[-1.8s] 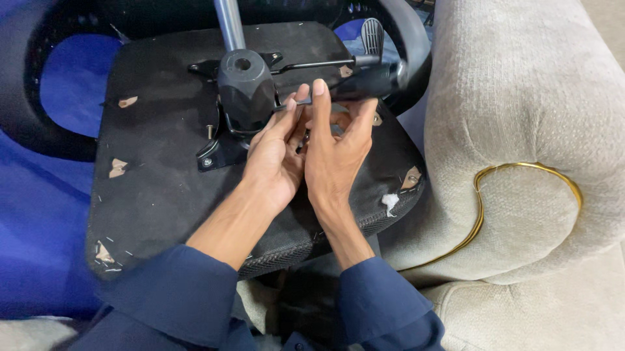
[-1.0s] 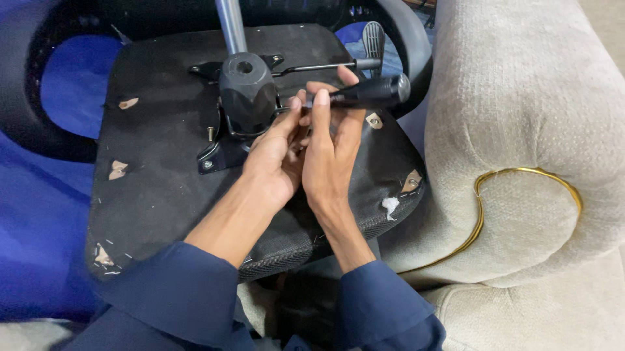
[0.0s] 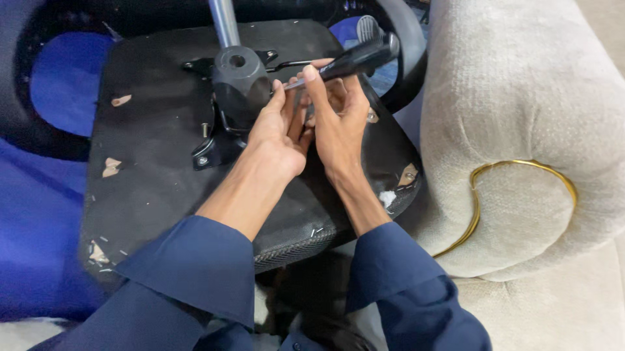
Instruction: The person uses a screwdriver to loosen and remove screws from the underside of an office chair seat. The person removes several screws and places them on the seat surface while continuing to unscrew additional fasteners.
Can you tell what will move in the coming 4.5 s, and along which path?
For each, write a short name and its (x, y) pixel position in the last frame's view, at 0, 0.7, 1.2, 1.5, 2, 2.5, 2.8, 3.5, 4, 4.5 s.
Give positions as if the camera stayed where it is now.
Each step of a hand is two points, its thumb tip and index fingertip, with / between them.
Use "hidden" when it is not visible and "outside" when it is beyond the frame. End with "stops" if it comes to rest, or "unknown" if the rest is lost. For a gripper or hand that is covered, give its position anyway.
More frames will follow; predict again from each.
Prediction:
black-handled screwdriver: (339, 68) (342, 59) (344, 76) (336, 79) (335, 77) (332, 83) (325, 76) (328, 88) stops
left hand: (276, 82)/(292, 85) (278, 85)/(294, 83) (285, 96)/(293, 88) (275, 88)/(287, 88) (276, 78)/(286, 75) (278, 88)/(291, 84) (274, 78)/(286, 87) (273, 87)/(288, 79) (275, 78)/(290, 83) (279, 91)/(293, 85)
right hand: (309, 72)/(311, 66) (320, 76)/(324, 63) (309, 79)/(327, 70) (308, 84)/(318, 60) (301, 82)/(319, 60) (300, 79)/(304, 83) (301, 77)/(318, 56) (293, 88)/(321, 70) (296, 87)/(330, 59) (294, 86)/(321, 60)

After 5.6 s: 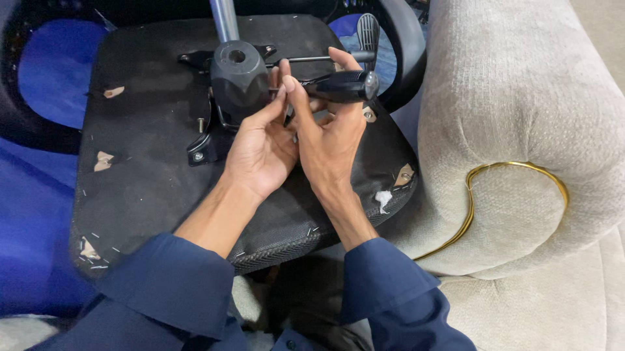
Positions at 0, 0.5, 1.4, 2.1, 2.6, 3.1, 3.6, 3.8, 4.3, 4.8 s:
left hand: (276, 95)/(284, 77) (277, 88)/(285, 72) (278, 85)/(296, 94) (283, 93)/(288, 76) (278, 86)/(290, 78) (279, 89)/(289, 77) (280, 87)/(289, 82) (284, 92)/(290, 83) (283, 87)/(294, 79) (287, 92)/(286, 76)
right hand: (289, 86)/(330, 50) (292, 85)/(337, 51) (289, 84)/(338, 50) (302, 83)/(348, 55) (294, 85)/(325, 56) (300, 84)/(324, 54) (293, 82)/(329, 46) (301, 81)/(325, 54) (353, 81)/(354, 49) (342, 75)/(339, 64)

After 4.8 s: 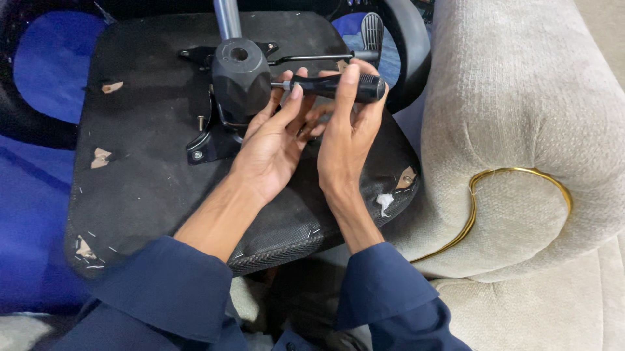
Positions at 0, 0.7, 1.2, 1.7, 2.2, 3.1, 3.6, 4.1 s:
right hand: (352, 76)/(349, 65) (336, 84)/(375, 50) (334, 75)/(360, 52) (337, 77)/(351, 60) (328, 79)/(347, 65) (324, 81)/(355, 56) (319, 85)/(364, 53) (318, 81)/(358, 55)

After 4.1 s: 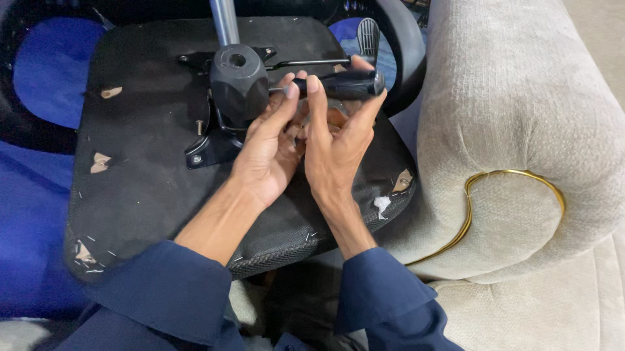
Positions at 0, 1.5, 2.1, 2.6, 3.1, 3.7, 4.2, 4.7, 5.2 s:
left hand: (289, 95)/(295, 83) (288, 94)/(297, 83) (295, 96)/(298, 81) (295, 99)/(296, 86) (296, 96)/(297, 83) (293, 95)/(300, 85) (293, 89)/(307, 91) (300, 91)/(302, 84) (299, 90)/(303, 84)
right hand: (315, 85)/(353, 59) (311, 86)/(343, 67) (315, 86)/(350, 67) (315, 85)/(351, 63) (311, 84)/(350, 63) (305, 88)/(354, 53) (304, 89)/(352, 58) (310, 86)/(349, 61) (311, 84)/(349, 64)

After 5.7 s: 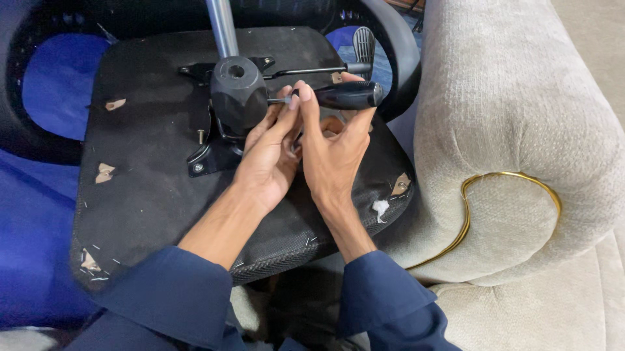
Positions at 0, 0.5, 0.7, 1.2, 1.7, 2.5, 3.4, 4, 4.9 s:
black-handled screwdriver: (327, 97) (326, 98) (323, 93) (324, 93) (346, 103) (348, 102) (317, 96) (299, 128) (298, 129)
left hand: (289, 101)/(293, 93) (293, 102)/(291, 95) (288, 85)/(299, 101) (285, 84)/(307, 96) (300, 107)/(316, 108) (311, 118)/(305, 91) (288, 155)/(284, 143) (213, 119)/(206, 105) (214, 134)/(209, 104)
right hand: (303, 93)/(340, 76) (303, 90)/(335, 74) (303, 96)/(337, 67) (306, 96)/(340, 70) (334, 89)/(363, 83) (332, 84)/(363, 78) (299, 97)/(323, 81) (293, 142)/(279, 107) (293, 144)/(290, 118)

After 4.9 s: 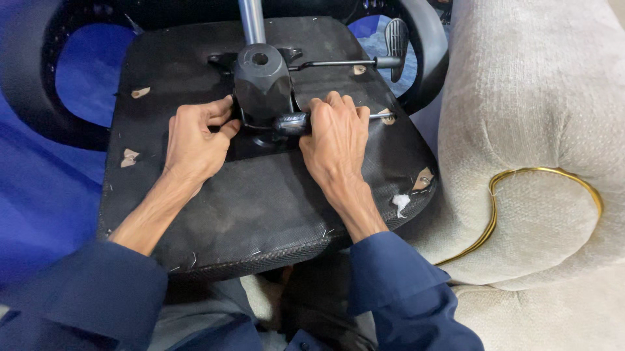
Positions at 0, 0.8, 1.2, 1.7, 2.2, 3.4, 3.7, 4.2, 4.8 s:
black-handled screwdriver: (317, 122) (320, 118) (330, 111) (333, 129) (334, 130) (330, 128) (329, 129) (327, 131) (303, 146)
left hand: (234, 125)/(230, 95) (239, 122)/(237, 97) (238, 123)/(233, 89) (230, 119)/(224, 101) (225, 141)/(216, 138) (224, 153)/(214, 151) (227, 153)/(213, 151) (229, 151)/(216, 149) (269, 133)/(231, 81)
right hand: (312, 137)/(310, 110) (316, 133)/(310, 106) (329, 128)/(315, 98) (332, 143)/(309, 117) (337, 143)/(329, 122) (333, 141)/(340, 123) (329, 138)/(340, 129) (326, 139)/(332, 129) (302, 155)/(280, 140)

